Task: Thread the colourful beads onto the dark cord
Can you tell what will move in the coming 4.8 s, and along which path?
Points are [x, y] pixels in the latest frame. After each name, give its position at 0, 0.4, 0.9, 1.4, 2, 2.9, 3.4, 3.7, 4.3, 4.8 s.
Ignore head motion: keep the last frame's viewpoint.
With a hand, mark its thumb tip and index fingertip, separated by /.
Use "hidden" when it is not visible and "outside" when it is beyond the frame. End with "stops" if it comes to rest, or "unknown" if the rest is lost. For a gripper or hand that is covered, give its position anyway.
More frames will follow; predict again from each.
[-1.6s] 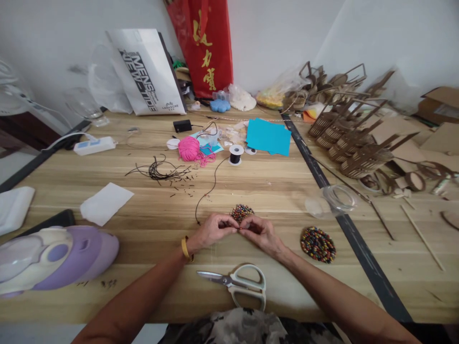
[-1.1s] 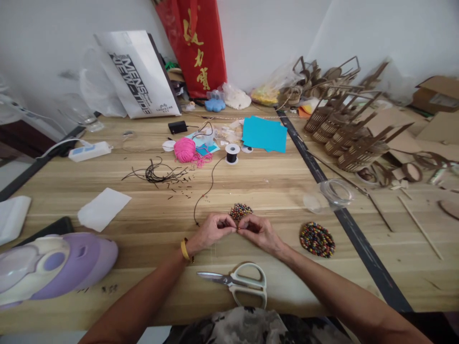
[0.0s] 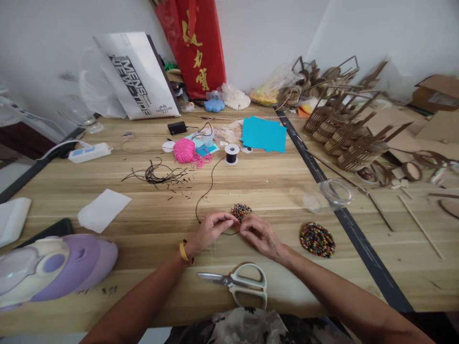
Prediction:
left hand: [234, 222]/[238, 224] [238, 233]/[237, 232] [232, 220]/[228, 222] [232, 221]/[230, 223] [233, 224]/[233, 226] [234, 227]/[234, 228] stops
right hand: [243, 233]/[241, 235] [243, 232]/[241, 234] [238, 228]/[232, 225] [237, 229]/[231, 228] [240, 227]/[238, 227] stops

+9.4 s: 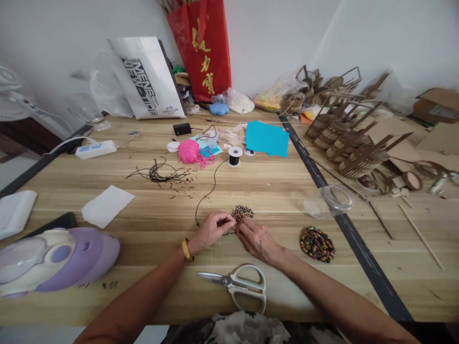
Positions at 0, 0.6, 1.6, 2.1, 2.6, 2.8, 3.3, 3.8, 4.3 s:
left hand: [235, 224]/[235, 228] [236, 233]/[237, 233] [226, 231]/[229, 231] [206, 224]/[208, 221] [223, 216]/[223, 218] [221, 212]/[221, 215] [240, 237]/[239, 231] [239, 233]/[233, 234] [241, 233]/[237, 235]
right hand: [238, 233]/[237, 236] [241, 232]/[238, 233] [245, 229]/[241, 233] [245, 229]/[242, 232] [242, 235]/[239, 237] [242, 234]/[239, 237] [242, 234]/[238, 236] [247, 225]/[244, 229] [243, 231]/[241, 233]

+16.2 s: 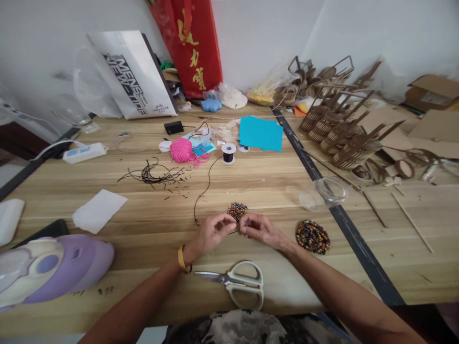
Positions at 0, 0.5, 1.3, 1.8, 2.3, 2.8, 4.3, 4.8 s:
right hand: [241, 230]/[242, 232] [240, 230]/[243, 232] [254, 207]/[256, 210] [250, 217]/[247, 218] [247, 223]/[247, 224] [242, 229]/[240, 231] [239, 230]/[237, 231] [238, 229]/[237, 230]

